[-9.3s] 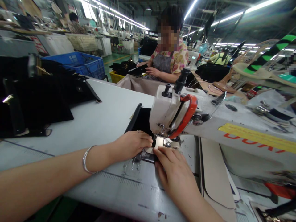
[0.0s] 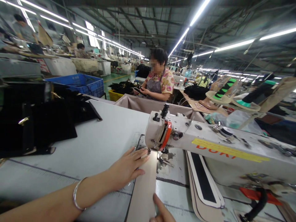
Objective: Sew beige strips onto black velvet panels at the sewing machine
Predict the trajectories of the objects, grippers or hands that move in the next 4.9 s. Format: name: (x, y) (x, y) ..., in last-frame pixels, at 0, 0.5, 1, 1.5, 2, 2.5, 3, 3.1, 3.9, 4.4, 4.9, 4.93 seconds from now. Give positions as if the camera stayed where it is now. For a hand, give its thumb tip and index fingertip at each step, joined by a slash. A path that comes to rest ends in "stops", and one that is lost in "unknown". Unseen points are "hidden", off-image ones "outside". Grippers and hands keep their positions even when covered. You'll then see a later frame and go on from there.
beige strip: (145, 188) (145, 188) (145, 187) (143, 196) (148, 201) (150, 199) (150, 198) (150, 197) (150, 190) (149, 174) (148, 171) (148, 171)
black velvet panel: (49, 125) (9, 130) (49, 125) (105, 177) (127, 192) (132, 188) (132, 192) (132, 191) (135, 167) (136, 156) (138, 143) (138, 143)
left hand: (143, 171)/(151, 158) (74, 120)/(76, 117) (65, 120)/(59, 114) (124, 146)/(123, 143) (145, 155)/(146, 157) (146, 152)/(148, 153) (144, 169)/(149, 163) (144, 167)/(149, 161) (134, 214)/(146, 207) (134, 192)/(147, 192) (140, 172)/(148, 173) (141, 171)/(148, 172)

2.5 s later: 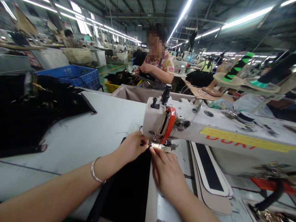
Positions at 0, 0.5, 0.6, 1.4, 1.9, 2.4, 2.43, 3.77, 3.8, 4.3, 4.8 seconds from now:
beige strip: (152, 192) (153, 191) (153, 190) (151, 184) (150, 167) (149, 163) (149, 163) (148, 145) (148, 145) (150, 145) (142, 123)
black velvet panel: (129, 188) (129, 192) (129, 191) (133, 164) (134, 151) (136, 137) (136, 136) (136, 125) (136, 125) (135, 125) (131, 113)
left hand: (146, 144)/(149, 145) (145, 162)/(150, 155) (145, 160)/(150, 154) (135, 212)/(148, 203) (134, 187)/(149, 187) (141, 165)/(149, 166) (141, 164)/(149, 165) (145, 143)/(150, 146) (145, 143)/(150, 146) (144, 143)/(150, 146) (137, 129)/(137, 131)
right hand: (157, 164)/(151, 148) (157, 164)/(150, 151) (158, 164)/(151, 150) (158, 165)/(150, 152) (158, 164)/(150, 152) (158, 164)/(151, 152) (158, 164)/(150, 152) (158, 162)/(151, 148) (158, 162)/(151, 149) (162, 167)/(152, 158) (209, 168)/(207, 157)

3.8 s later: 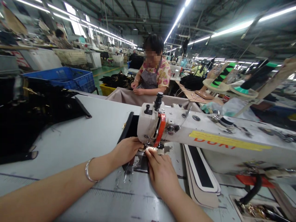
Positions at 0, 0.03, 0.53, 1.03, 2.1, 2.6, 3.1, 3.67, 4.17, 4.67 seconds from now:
beige strip: (143, 149) (143, 148) (145, 149) (137, 126) hidden hidden hidden hidden hidden hidden
black velvet panel: (131, 129) (132, 129) (131, 129) (127, 118) hidden hidden hidden hidden hidden hidden
beige strip: (200, 166) (200, 166) (200, 166) (199, 165) (216, 188) (159, 209) (139, 204) (139, 200) (139, 188) (136, 182)
black velvet panel: (19, 137) (19, 137) (19, 137) (19, 137) (19, 137) (19, 137) (19, 137) (19, 137) (19, 137) outside
left hand: (140, 146)/(145, 149) (140, 147)/(145, 150) (139, 147)/(145, 150) (132, 133)/(133, 135) (133, 156)/(138, 150) (141, 189)/(151, 181) (139, 177)/(146, 166) (140, 171)/(147, 161) (144, 176)/(148, 162) (10, 131)/(15, 125)
right hand: (153, 165)/(146, 152) (153, 165)/(146, 152) (157, 170)/(147, 161) (201, 169)/(199, 158) (215, 189)/(209, 172) unknown

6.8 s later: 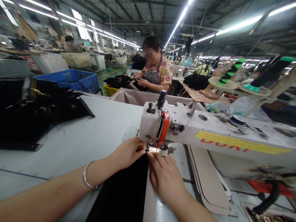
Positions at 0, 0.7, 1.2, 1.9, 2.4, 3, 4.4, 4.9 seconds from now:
beige strip: (151, 196) (153, 198) (152, 195) (151, 186) (151, 174) (147, 162) (146, 151) (142, 144)
black velvet panel: (125, 192) (128, 195) (130, 193) (132, 163) (134, 150) (136, 135) (134, 130) (132, 124)
left hand: (144, 150)/(143, 153) (143, 162)/(147, 159) (137, 175)/(148, 167) (134, 206)/(145, 201) (135, 185)/(146, 182) (142, 159)/(148, 160) (142, 149)/(147, 152) (139, 141)/(144, 143)

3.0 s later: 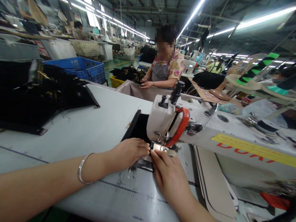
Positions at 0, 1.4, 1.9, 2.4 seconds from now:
beige strip: (148, 157) (148, 147) (145, 140) hidden
black velvet panel: (140, 129) (138, 124) (136, 118) hidden
left hand: (144, 155)/(150, 156) (145, 144)/(150, 148) (143, 136)/(148, 139) unknown

